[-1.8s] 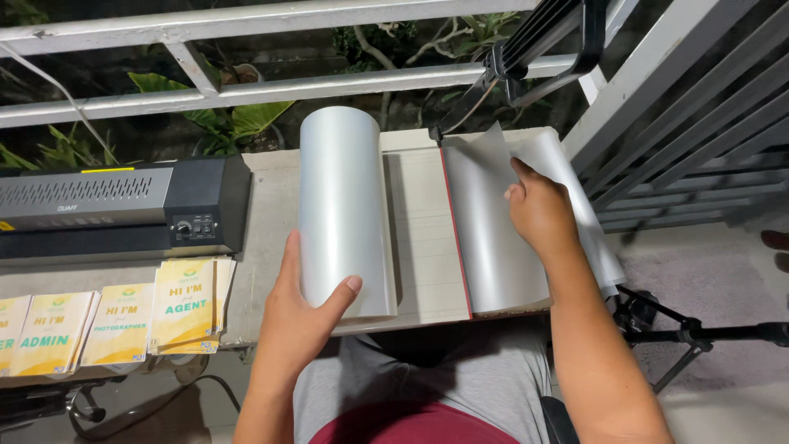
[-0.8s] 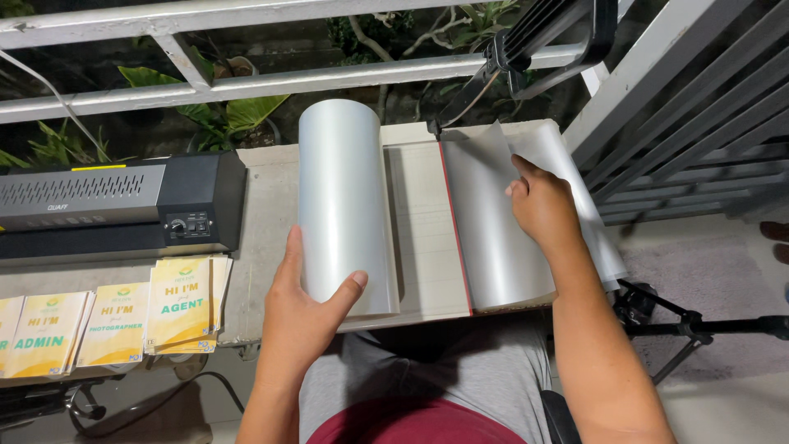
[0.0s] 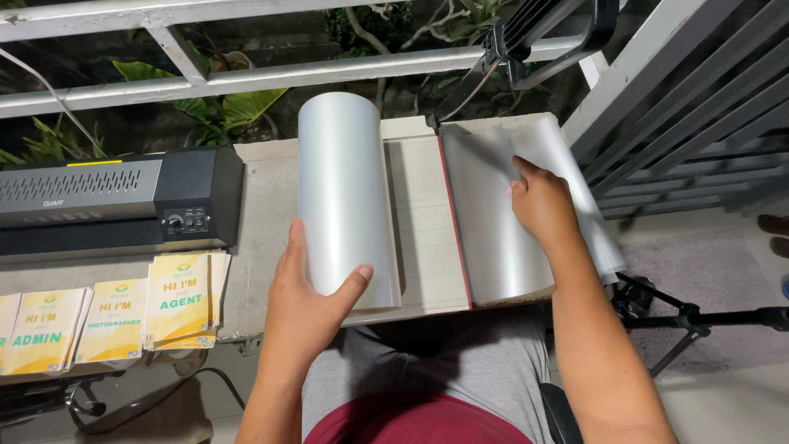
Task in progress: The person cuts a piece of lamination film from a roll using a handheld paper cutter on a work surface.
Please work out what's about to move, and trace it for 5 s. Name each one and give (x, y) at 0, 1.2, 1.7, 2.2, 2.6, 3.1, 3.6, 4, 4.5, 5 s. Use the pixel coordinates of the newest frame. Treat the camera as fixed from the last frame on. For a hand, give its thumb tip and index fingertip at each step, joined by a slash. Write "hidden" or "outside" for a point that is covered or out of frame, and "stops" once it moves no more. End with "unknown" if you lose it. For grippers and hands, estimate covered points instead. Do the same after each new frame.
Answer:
translucent lamination film sheet: (496, 212) (492, 212) (490, 214) (490, 214) (489, 214) (491, 214) (496, 217) (499, 217) (529, 205) (567, 208)
left hand: (364, 271)/(295, 223) (383, 272)/(300, 222) (386, 270)/(301, 220) (385, 271)/(300, 219) (385, 270)/(300, 219) (388, 271)/(309, 214) (385, 272)/(313, 210) stops
right hand: (520, 183)/(515, 159) (509, 183)/(505, 161) (511, 182)/(504, 160) (508, 183)/(501, 161) (508, 183)/(502, 162) (510, 182)/(505, 160) (519, 185)/(524, 157) (503, 191)/(520, 162) (540, 192)/(542, 176) (595, 195)/(591, 178)

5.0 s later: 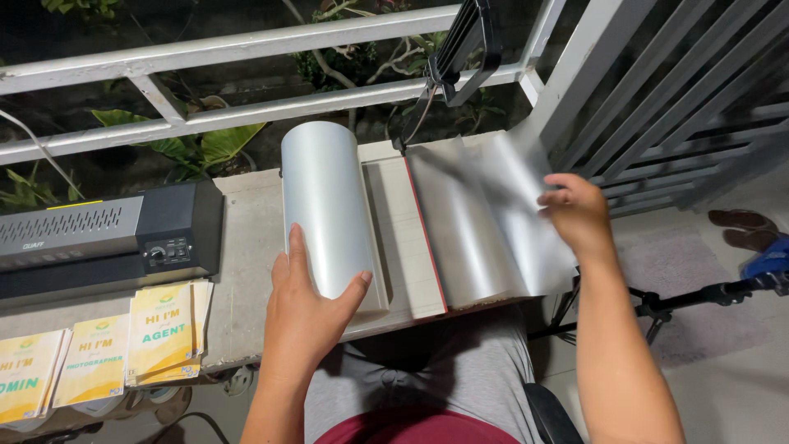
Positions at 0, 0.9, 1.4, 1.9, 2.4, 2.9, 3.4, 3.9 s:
black paper cutter blade arm: (446, 69) (446, 69) (446, 65) (454, 83) (459, 216) (443, 275) (440, 271) (439, 265)
right hand: (549, 197)/(544, 182) (491, 111)/(494, 91) (485, 74)/(466, 48) (464, 51)/outside (472, 250)/(471, 204) (468, 375)/(465, 358) (465, 384)/(461, 367) (516, 294)/(508, 285)

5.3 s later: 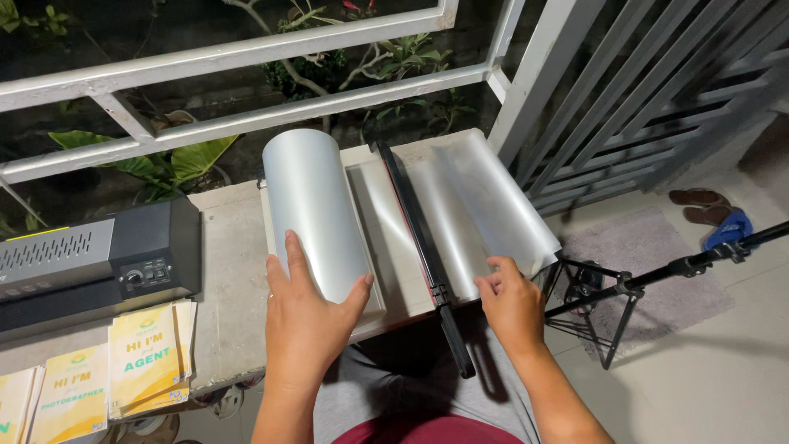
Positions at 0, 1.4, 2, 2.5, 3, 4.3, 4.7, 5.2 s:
black paper cutter blade arm: (427, 265) (427, 265) (427, 265) (427, 265) (427, 265) (436, 281) (439, 279) (444, 277)
translucent lamination film sheet: (451, 224) (451, 224) (454, 226) (459, 227) (412, 179) (363, 186) stops
left hand: (367, 280)/(287, 234) (369, 282)/(290, 233) (369, 279)/(288, 234) (379, 257)/(341, 215) (366, 230)/(351, 190) (339, 221)/(335, 193) (351, 225)/(345, 191) (334, 213)/(321, 188)
right hand: (479, 281)/(489, 264) (537, 242)/(548, 229) (481, 288)/(498, 273) (510, 257)/(503, 236) (517, 226)/(518, 207) (443, 339)/(455, 301) (451, 342)/(458, 300) (457, 333)/(453, 288)

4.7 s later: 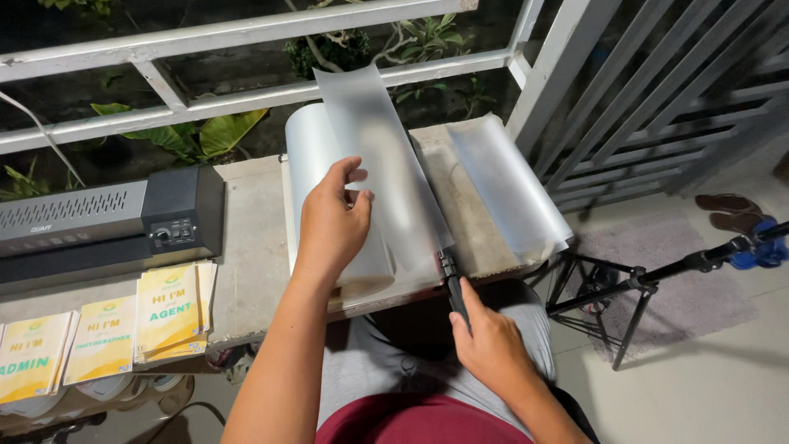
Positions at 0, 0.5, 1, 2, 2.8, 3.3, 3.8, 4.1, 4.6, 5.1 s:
roll of lamination film: (333, 195) (333, 195) (333, 195) (333, 195) (333, 195) (333, 195) (333, 195) (326, 200) (311, 204) (306, 205)
black paper cutter blade arm: (445, 257) (449, 249) (451, 166) (449, 87) outside outside stops
translucent lamination film sheet: (385, 163) (379, 164) (378, 178) (397, 199) (392, 196) (398, 197) (440, 200) (425, 206) (404, 220) (401, 223)
left hand: (363, 194)/(359, 163) (347, 180)/(336, 157) (342, 180)/(331, 163) (360, 189)/(362, 171) (360, 191)/(363, 173) (364, 194)/(366, 176) (362, 187)/(348, 160) (358, 222)/(329, 183) (323, 223)/(295, 187) (308, 221)/(282, 188)
right hand: (454, 318)/(463, 279) (458, 304)/(458, 263) (528, 182)/(502, 145) (454, 131)/(447, 144) outside (423, 163)/(416, 156) (459, 194)/(458, 183) (433, 200)/(433, 187) (417, 203)/(423, 178) (417, 208)/(420, 187)

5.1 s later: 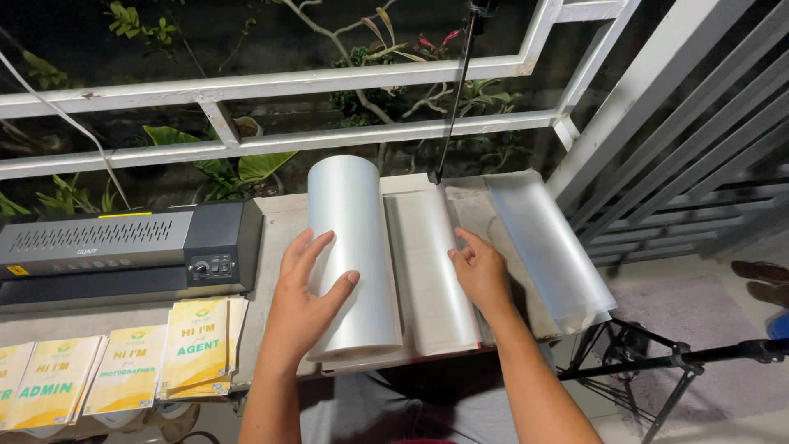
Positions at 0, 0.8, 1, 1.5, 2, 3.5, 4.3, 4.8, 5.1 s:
left hand: (358, 272)/(332, 234) (357, 272)/(331, 233) (357, 272)/(331, 233) (358, 273)/(332, 234) (358, 274)/(332, 235) (361, 274)/(333, 235) (360, 273)/(332, 234) (363, 266)/(302, 241) (365, 269)/(300, 242)

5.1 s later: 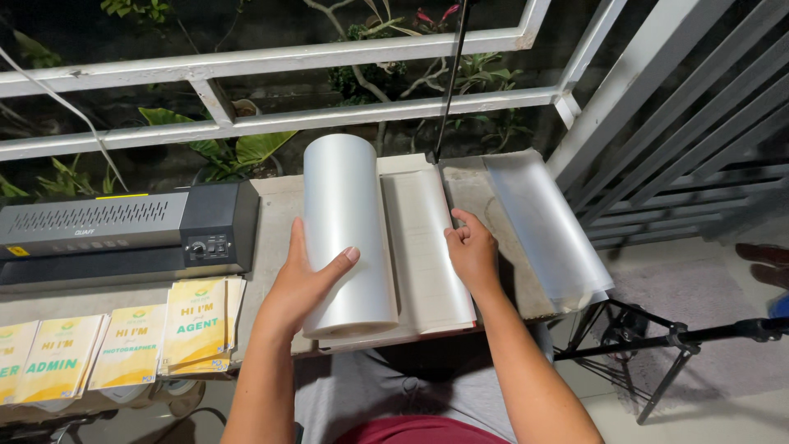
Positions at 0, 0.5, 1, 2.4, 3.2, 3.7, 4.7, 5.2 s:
roll of lamination film: (348, 233) (357, 233) (379, 236) (388, 229) (368, 231) (346, 234) (367, 225) (368, 224)
translucent lamination film sheet: (429, 250) (431, 248) (454, 242) (491, 242) (495, 250) (495, 247) (493, 243) (488, 241)
left hand: (361, 246)/(296, 221) (377, 248)/(304, 218) (389, 248)/(319, 224) (360, 253)/(332, 224) (358, 266)/(327, 232) (334, 268)/(311, 240) (369, 266)/(324, 234) (367, 258)/(321, 232)
right hand: (451, 233)/(454, 215) (451, 231)/(454, 214) (469, 227)/(475, 206) (511, 225)/(512, 205) (513, 231)/(511, 217) (516, 228)/(515, 210) (511, 221)/(509, 204) (508, 224)/(506, 208)

